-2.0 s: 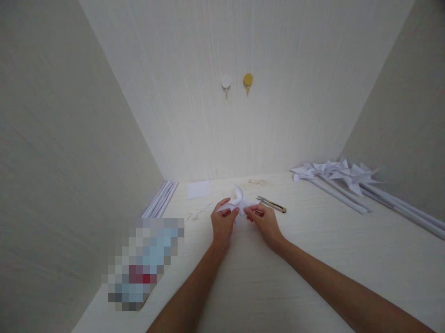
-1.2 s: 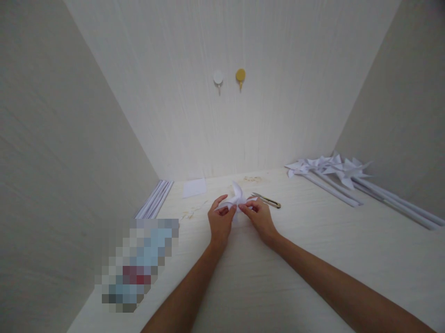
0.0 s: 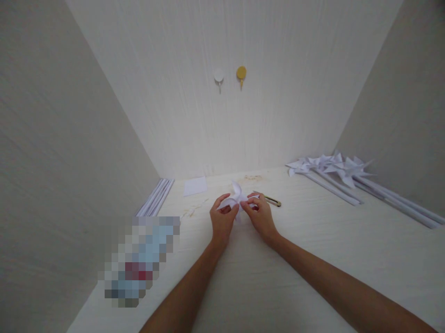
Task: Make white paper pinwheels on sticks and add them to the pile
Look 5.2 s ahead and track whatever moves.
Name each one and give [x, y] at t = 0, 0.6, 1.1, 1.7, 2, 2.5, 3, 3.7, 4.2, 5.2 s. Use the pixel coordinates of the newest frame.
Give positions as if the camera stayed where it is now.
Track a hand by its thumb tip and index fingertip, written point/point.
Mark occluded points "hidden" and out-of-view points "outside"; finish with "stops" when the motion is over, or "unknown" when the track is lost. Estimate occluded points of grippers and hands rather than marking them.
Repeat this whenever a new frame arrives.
white paper pinwheel: [238, 200] [239, 199] [240, 203] [240, 202] [229, 199] [228, 229] [221, 200] [226, 198] [231, 198] [231, 198]
left hand: [240, 205]/[230, 195] [237, 205]/[229, 197] [236, 210]/[229, 196] [238, 206]/[224, 194] [226, 201]/[218, 195] [226, 224]/[230, 207] [218, 200]/[215, 196] [226, 202]/[219, 202] [231, 203]/[224, 201] [230, 204]/[227, 202]
right hand: [241, 202]/[243, 207] [242, 203]/[247, 198] [239, 206]/[239, 204] [239, 206]/[240, 204] [254, 194]/[251, 196] [206, 200]/[206, 198] [228, 196]/[225, 195] [234, 204]/[232, 206] [238, 201]/[237, 206] [238, 201]/[237, 208]

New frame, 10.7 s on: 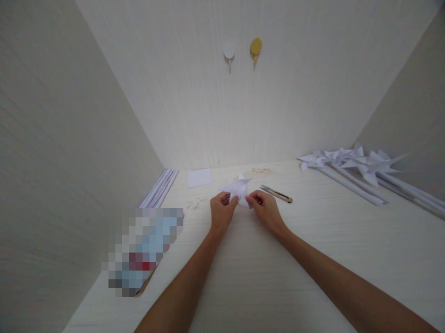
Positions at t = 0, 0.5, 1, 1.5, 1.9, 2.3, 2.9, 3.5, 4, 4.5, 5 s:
left hand: [238, 197]/[237, 198] [238, 196]/[233, 199] [239, 196]/[231, 190] [241, 196]/[231, 190] [241, 197]/[231, 191] [239, 197]/[230, 198] [240, 195]/[234, 191] [240, 197]/[234, 191] [238, 199]/[232, 188] stops

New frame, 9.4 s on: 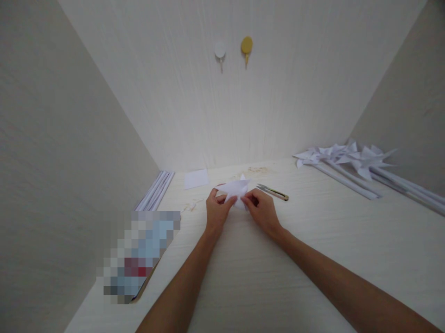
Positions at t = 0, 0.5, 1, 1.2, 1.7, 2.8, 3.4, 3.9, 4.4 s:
white paper pinwheel: [236, 190] [234, 189] [235, 188] [235, 188] [235, 188] [235, 189] [231, 198] [228, 203] [229, 212]
left hand: [238, 196]/[228, 188] [236, 196]/[225, 183] [237, 196]/[226, 183] [237, 196]/[228, 185] [236, 197]/[225, 186] [238, 198]/[229, 196] [224, 192]/[220, 189] [226, 191]/[225, 192] [231, 199]/[234, 201]

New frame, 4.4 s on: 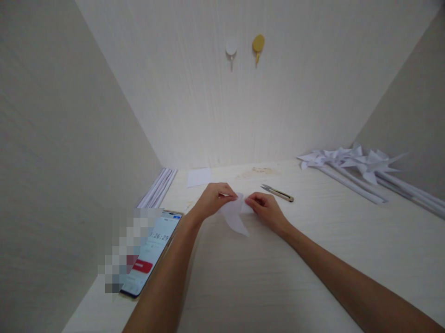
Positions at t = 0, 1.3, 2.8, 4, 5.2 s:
white paper pinwheel: [235, 211] [237, 224] [240, 219] stops
left hand: [237, 198]/[240, 200] [238, 213]/[239, 211] [240, 209]/[237, 206] [241, 209]/[238, 208] [243, 205]/[241, 205]
right hand: [245, 200]/[247, 207] [242, 211]/[243, 216] [242, 206]/[244, 213] [243, 206]/[242, 204] [243, 205]/[240, 203]

